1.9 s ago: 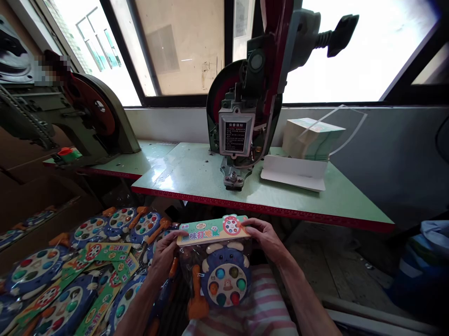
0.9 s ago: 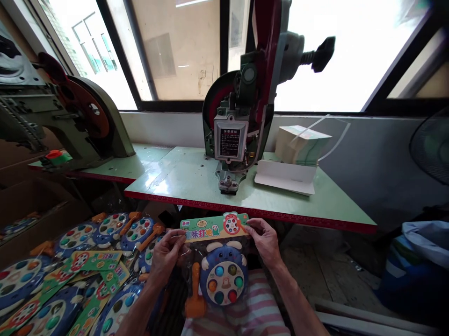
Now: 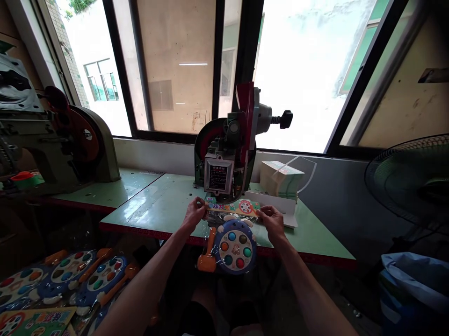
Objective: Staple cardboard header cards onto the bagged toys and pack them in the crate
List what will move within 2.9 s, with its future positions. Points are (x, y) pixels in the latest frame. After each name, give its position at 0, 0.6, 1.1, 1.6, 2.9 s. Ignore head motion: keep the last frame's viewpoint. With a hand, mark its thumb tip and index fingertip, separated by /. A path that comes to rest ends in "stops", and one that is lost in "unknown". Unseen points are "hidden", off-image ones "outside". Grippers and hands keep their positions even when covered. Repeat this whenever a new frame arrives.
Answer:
bagged blue toy with green header card: (232, 239) (233, 239) (215, 237) (216, 239) (199, 263)
left hand: (211, 205)/(204, 204) (210, 204)/(203, 205) (193, 204)/(184, 205) (197, 206)/(197, 211) (183, 227)/(182, 239)
right hand: (256, 209)/(261, 211) (255, 207)/(261, 209) (238, 203)/(243, 205) (237, 202)/(243, 205) (218, 224)/(217, 235)

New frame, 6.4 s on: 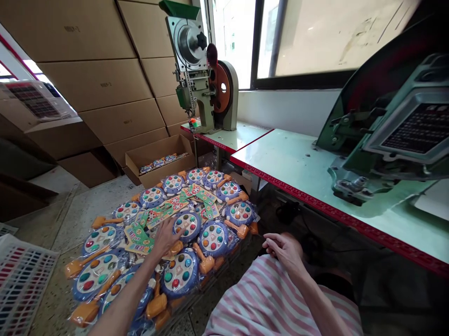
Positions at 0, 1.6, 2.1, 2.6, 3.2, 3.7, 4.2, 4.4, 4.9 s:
bagged blue toy with green header card: (184, 226) (231, 226) stops
folding header card, white inside: (435, 203) (435, 203) outside outside (356, 295) (332, 290) (358, 303) (360, 320) (345, 273)
bagged blue toy with orange mallet: hidden hidden hidden hidden outside outside outside outside (417, 330)
right hand: (266, 237)/(264, 237) outside outside outside outside outside outside outside outside

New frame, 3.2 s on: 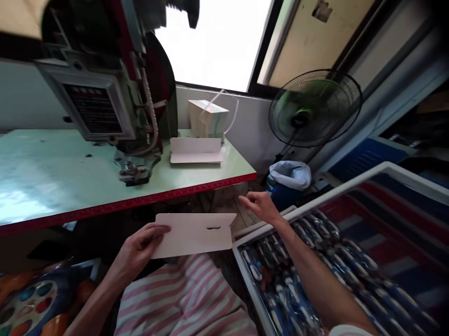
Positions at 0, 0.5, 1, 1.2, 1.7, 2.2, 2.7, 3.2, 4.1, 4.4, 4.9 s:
folding header card, white inside: (194, 234) (189, 244) (200, 235) (202, 244) (185, 228) (182, 236) (180, 239) (167, 240) (137, 244) (133, 242) (124, 240)
bagged blue toy with orange mallet: (253, 265) (252, 265) (242, 253) (211, 241) (187, 256) (182, 267) (180, 271) (151, 287) (141, 296) (139, 293) (135, 294)
left hand: (164, 236)/(169, 233) (170, 254)/(172, 246) (193, 263)/(191, 240) (208, 267)/(203, 236) (166, 238)/(178, 244) (166, 245)/(176, 255) (166, 248)/(173, 260) (123, 253)/(136, 265) (72, 265)/(90, 266) (59, 269)/(82, 267) (48, 274)/(70, 270)
right hand: (242, 202)/(246, 211) (248, 261)/(247, 256) (253, 227)/(254, 232) (230, 219)/(232, 220) (208, 224)/(206, 234) (181, 227)/(180, 226) (175, 233)/(172, 206) (195, 233)/(186, 209) (169, 219)/(164, 229) (165, 215)/(161, 220) (159, 215)/(156, 223)

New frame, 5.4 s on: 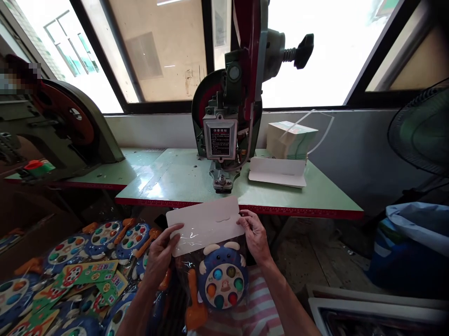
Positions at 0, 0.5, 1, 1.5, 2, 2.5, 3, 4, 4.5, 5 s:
folding header card, white inside: (205, 224) (207, 220) (206, 219) (208, 219) (209, 231) (210, 229) (211, 229) (239, 181) (239, 174) (229, 172)
bagged blue toy with orange mallet: (219, 280) (218, 280) (218, 281) (220, 281) (219, 281) (221, 279) (221, 280) (239, 218) (241, 211) (232, 209)
left hand: (179, 234)/(181, 226) (181, 234)/(182, 228) (177, 232)/(181, 228) (178, 233)/(181, 226) (177, 237)/(181, 237) (179, 239)/(185, 230) (184, 241)/(186, 230) (214, 181)/(209, 181) (216, 172)/(209, 172) (207, 172)/(200, 173)
right hand: (242, 218)/(238, 224) (241, 219)/(240, 225) (241, 218)/(243, 224) (243, 217)/(243, 210) (245, 223)/(240, 226) (241, 225)/(239, 221) (241, 225)/(239, 221) (264, 182)/(271, 185) (263, 174)/(270, 176) (254, 171)/(260, 173)

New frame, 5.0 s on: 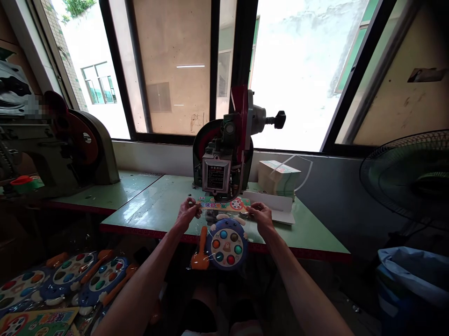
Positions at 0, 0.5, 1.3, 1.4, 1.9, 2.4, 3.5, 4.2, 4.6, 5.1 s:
folding header card, white inside: (223, 204) (215, 204) (207, 203) (202, 204) (198, 205) (187, 233) (125, 302) (59, 311) outside outside
bagged blue toy with orange mallet: (224, 245) (216, 243) (212, 240) (202, 243) (200, 246) (196, 289) outside (109, 335) outside outside
left hand: (203, 203)/(195, 203) (194, 203)/(185, 203) (198, 205)/(198, 210) (191, 207)/(190, 212) (185, 210)/(186, 214) (173, 242)/(172, 251) outside outside outside outside
right hand: (246, 206)/(252, 208) (237, 205)/(243, 205) (232, 208)/(230, 212) (224, 214)/(223, 222) (221, 214)/(219, 223) (208, 234)/(210, 247) outside/(165, 307) (159, 335)/(173, 298) outside/(168, 326) outside/(168, 334)

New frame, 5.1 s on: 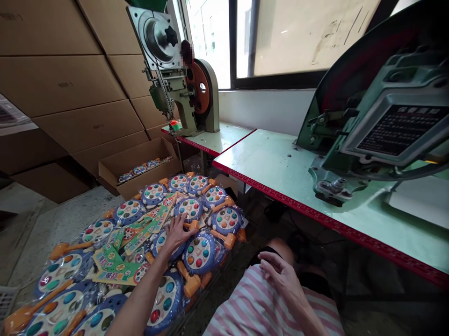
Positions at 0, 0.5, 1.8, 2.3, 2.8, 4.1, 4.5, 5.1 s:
folding header card, white inside: (161, 214) (159, 213) (171, 203) hidden hidden hidden hidden hidden
folding header card, white inside: (421, 201) (421, 201) (421, 201) (437, 205) (442, 209) (342, 311) (339, 310) (349, 306)
left hand: (196, 230)/(188, 216) (189, 225)/(183, 214) (257, 260)/(259, 254) unknown
right hand: (262, 260)/(259, 257) (263, 261)/(259, 258) (414, 219)/(412, 211) outside outside unknown

